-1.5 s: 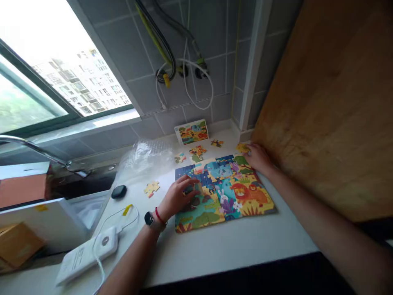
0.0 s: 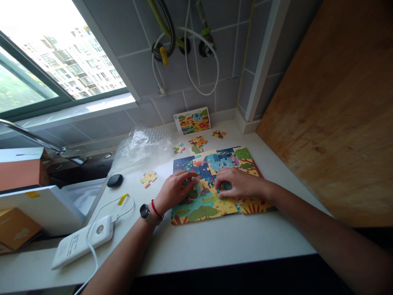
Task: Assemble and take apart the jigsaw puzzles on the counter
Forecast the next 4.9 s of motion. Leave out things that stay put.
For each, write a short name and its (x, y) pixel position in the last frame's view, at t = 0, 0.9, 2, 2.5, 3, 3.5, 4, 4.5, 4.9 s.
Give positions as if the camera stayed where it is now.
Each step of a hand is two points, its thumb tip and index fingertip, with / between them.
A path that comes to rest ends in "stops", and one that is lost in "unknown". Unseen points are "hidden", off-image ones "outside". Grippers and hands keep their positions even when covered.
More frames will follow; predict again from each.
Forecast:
assembled jigsaw section with lion: (251, 188) (251, 188) (251, 188) (252, 188) (245, 186) (243, 187) (242, 186) (241, 187) (238, 187)
left hand: (195, 181)/(199, 177) (195, 181)/(198, 178) (217, 219)/(221, 211) (216, 222)/(221, 214) stops
right hand: (219, 197)/(218, 192) (222, 197)/(217, 193) (220, 199)/(217, 186) (254, 215)/(244, 197) (252, 212)/(241, 197) (250, 210)/(240, 199) (248, 211)/(239, 200) (248, 211)/(238, 203) (250, 213)/(237, 209)

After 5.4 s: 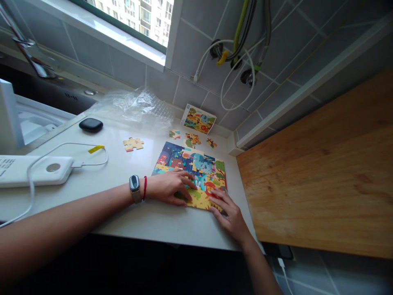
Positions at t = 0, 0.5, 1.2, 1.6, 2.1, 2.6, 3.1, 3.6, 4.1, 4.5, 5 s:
left hand: (186, 206)/(190, 203) (186, 205)/(190, 201) (180, 161)/(183, 162) (179, 182)/(186, 168) (176, 179)/(187, 167) (177, 173)/(185, 162) (179, 172)/(184, 166) (191, 169)/(196, 164) (208, 174)/(214, 165) (207, 174)/(213, 167) (206, 172)/(211, 164)
right hand: (213, 207)/(208, 198) (213, 196)/(215, 182) stops

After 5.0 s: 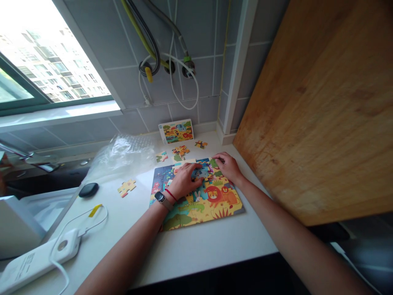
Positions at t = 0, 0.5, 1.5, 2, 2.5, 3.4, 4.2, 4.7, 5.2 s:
light blue and cream jigsaw piece: (177, 170) (177, 170) (177, 170) (177, 170) (177, 170) (177, 170) (177, 170) (176, 183) (177, 178)
left hand: (201, 179)/(202, 168) (204, 181)/(206, 172) (207, 181)/(212, 178) (208, 181)/(212, 178) (186, 167)/(194, 163) (187, 191)/(190, 181) (167, 173)/(173, 168) (171, 198)/(178, 175) (172, 185)/(177, 172)
right hand: (217, 159)/(211, 159) (217, 160)/(211, 160) (215, 160)/(210, 160) (215, 160)/(210, 160) (215, 161)/(210, 160) (205, 173)/(200, 167) stops

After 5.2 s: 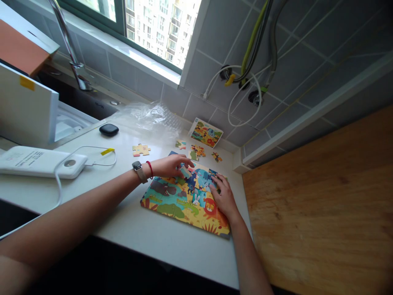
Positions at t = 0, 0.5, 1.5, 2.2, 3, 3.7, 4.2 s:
light blue and cream jigsaw piece: (185, 171) (192, 174) (202, 183) (198, 196) (200, 200) stops
left hand: (184, 176)/(193, 169) (191, 172)/(196, 169) (200, 189)/(201, 183) (193, 206)/(192, 196) (196, 203)/(194, 197) (193, 197)/(194, 192) (192, 196)/(195, 190)
right hand: (211, 185)/(210, 177) (211, 185)/(210, 177) (211, 183)/(209, 183) (206, 185)/(206, 186) (217, 181)/(214, 180) (207, 192)/(207, 187) (205, 194)/(205, 190)

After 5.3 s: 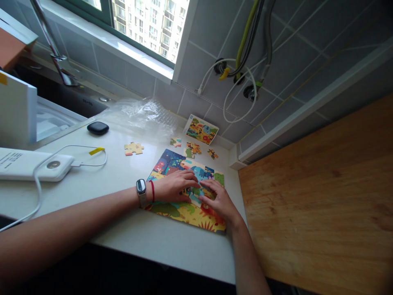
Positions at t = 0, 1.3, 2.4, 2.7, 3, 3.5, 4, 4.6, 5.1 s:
light blue and cream jigsaw piece: (196, 197) (199, 205) (210, 170) (211, 171) (210, 171) (209, 172) (209, 172) (209, 172) hidden
left hand: (191, 201)/(201, 189) (191, 186)/(195, 180) (191, 188)/(192, 185) (191, 188)/(192, 185) (191, 187)/(192, 185) (190, 187)/(192, 186) (190, 187)/(192, 185) (190, 187)/(192, 186) (180, 173)/(192, 173)
right hand: (200, 198)/(199, 182) (200, 197)/(201, 195) (213, 169)/(215, 170) (214, 170)/(215, 171) (212, 170)/(214, 172) (222, 169)/(220, 170) (211, 175)/(212, 169) (211, 174)/(211, 170) (208, 175)/(207, 170)

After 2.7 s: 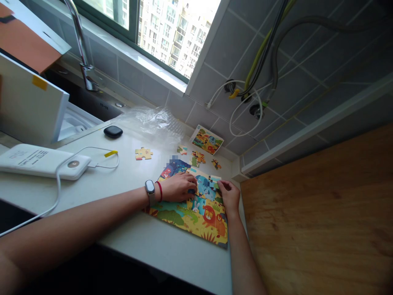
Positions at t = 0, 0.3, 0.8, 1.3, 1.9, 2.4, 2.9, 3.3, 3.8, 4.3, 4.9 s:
left hand: (195, 196)/(196, 194) (195, 196)/(197, 194) (195, 196)/(196, 195) (195, 196)/(197, 194) (195, 196)/(196, 195) (185, 180)/(197, 182) (185, 187)/(196, 193) (184, 191)/(196, 197) (186, 192)/(196, 198) (187, 191)/(196, 198) (195, 196)/(195, 196)
right hand: (218, 181)/(219, 182) (216, 181)/(217, 183) (226, 180)/(223, 181) (214, 185)/(214, 179) (215, 185)/(214, 180) stops

